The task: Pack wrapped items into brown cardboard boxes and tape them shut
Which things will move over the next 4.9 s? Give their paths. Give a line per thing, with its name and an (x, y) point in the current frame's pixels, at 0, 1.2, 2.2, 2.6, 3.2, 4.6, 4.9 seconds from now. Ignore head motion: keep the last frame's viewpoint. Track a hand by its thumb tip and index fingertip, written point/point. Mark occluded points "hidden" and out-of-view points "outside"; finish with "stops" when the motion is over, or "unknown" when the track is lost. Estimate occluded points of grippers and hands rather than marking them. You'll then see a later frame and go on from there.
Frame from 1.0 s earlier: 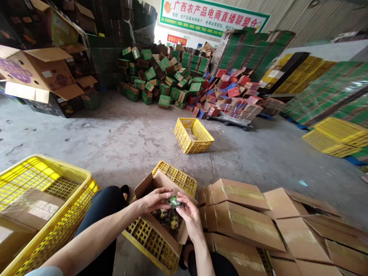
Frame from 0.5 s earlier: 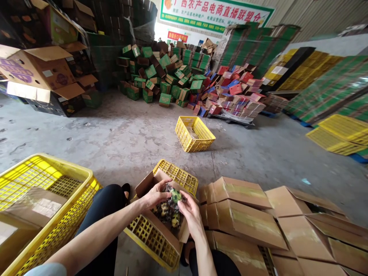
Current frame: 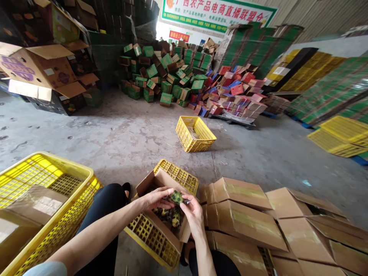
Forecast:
open brown cardboard box of wrapped items: (165, 209) (165, 209) (165, 209) (165, 209) (165, 209) (164, 217) (165, 216)
left hand: (174, 190)/(176, 191) (173, 197)/(172, 181) (172, 194)/(172, 179) (168, 189)/(169, 182) (156, 208)/(156, 208) (165, 204)/(166, 206) (174, 194)/(168, 201)
right hand: (180, 202)/(182, 197) (179, 203)/(183, 188) (181, 200)/(182, 201) (180, 200)/(181, 202) (187, 197)/(187, 199) (185, 202)/(183, 196) (177, 202)/(173, 199)

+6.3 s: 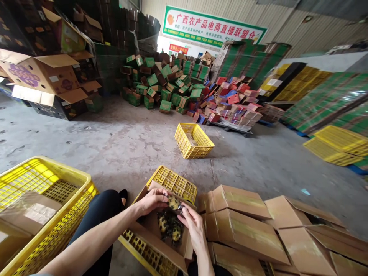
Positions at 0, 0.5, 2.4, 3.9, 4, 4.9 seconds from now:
yellow spotted item in clear wrapper: (174, 203) (170, 208) (170, 210) (172, 215) (173, 214) (175, 204)
left hand: (169, 199)/(166, 196) (171, 202)/(171, 203) (169, 195)/(170, 205) (170, 196)/(174, 209) (169, 194)/(175, 210) (173, 205)/(176, 204)
right hand: (185, 207)/(180, 202) (185, 211)/(177, 204) (177, 210)/(173, 204) (181, 209)/(179, 212) (183, 208)/(180, 211) (184, 208)/(184, 209)

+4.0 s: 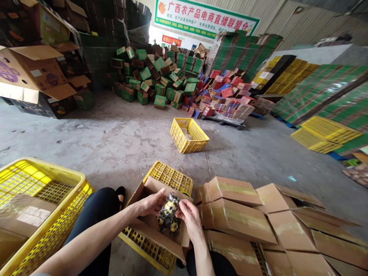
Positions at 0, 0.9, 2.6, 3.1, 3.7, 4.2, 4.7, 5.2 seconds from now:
yellow spotted item in clear wrapper: (170, 207) (172, 198) (170, 200) (169, 202) (167, 198) (169, 202) stops
left hand: (166, 188)/(172, 203) (170, 198)/(173, 197) (168, 189)/(168, 197) (169, 189)/(166, 199) (166, 184)/(166, 193) (168, 189)/(169, 188) (172, 203)/(174, 194) (171, 195)/(172, 200)
right hand: (180, 201)/(177, 203) (181, 201)/(181, 201) (183, 199)/(176, 197) (180, 201)/(176, 197) (180, 201)/(179, 193) (172, 206)/(173, 195) (182, 199)/(175, 197) (178, 201)/(175, 196)

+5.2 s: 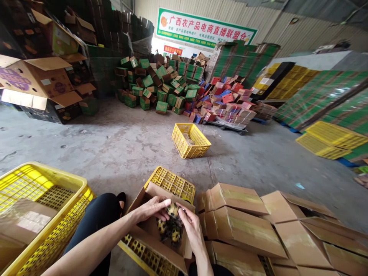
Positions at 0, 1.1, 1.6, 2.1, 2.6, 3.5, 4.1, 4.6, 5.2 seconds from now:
yellow spotted item in clear wrapper: (173, 209) (170, 213) (174, 212) (173, 212) (170, 207) (179, 211) (175, 212) (173, 218) (172, 211)
left hand: (171, 201)/(173, 207) (170, 200)/(170, 205) (167, 193)/(171, 207) (169, 200)/(171, 207) (168, 195)/(169, 202) (168, 210)/(173, 198) (172, 209)/(179, 208) (173, 211)/(176, 212) (171, 201)/(174, 209)
right hand: (179, 208)/(175, 203) (172, 219)/(171, 203) (179, 207)/(176, 205) (183, 206)/(179, 206) (177, 211)/(181, 196) (180, 212)/(183, 195) (180, 208)/(180, 202) (180, 209)/(179, 210) (185, 206)/(183, 210)

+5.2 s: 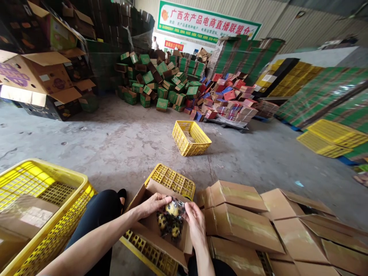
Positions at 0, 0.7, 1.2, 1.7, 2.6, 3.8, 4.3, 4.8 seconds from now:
left hand: (172, 198)/(175, 206) (171, 193)/(170, 208) (174, 205)/(179, 201) (172, 200)/(175, 201) (173, 201)/(176, 201) (172, 215)/(180, 202) (172, 209)/(174, 201) (172, 206)/(174, 201)
right hand: (186, 203)/(184, 206) (174, 210)/(175, 198) (184, 204)/(183, 206) (177, 206)/(178, 211) (174, 210)/(174, 197) (184, 206)/(179, 200) (195, 201)/(184, 198) (188, 202)/(181, 199)

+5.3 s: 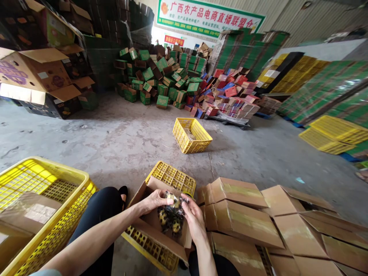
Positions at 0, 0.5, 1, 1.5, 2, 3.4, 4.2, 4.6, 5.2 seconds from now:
left hand: (173, 202)/(175, 201) (173, 206)/(176, 194) (172, 213)/(177, 196) (171, 214)/(177, 188) (174, 207)/(179, 193) (172, 202)/(175, 194) (171, 200)/(175, 187) (170, 192)/(170, 191) (169, 186)/(172, 193)
right hand: (183, 201)/(181, 194) (181, 202)/(180, 194) (177, 205)/(176, 195) (175, 207)/(179, 192) (176, 207)/(181, 191) (178, 204)/(178, 193) (177, 203)/(180, 196) (175, 204)/(177, 197) (175, 207)/(176, 195)

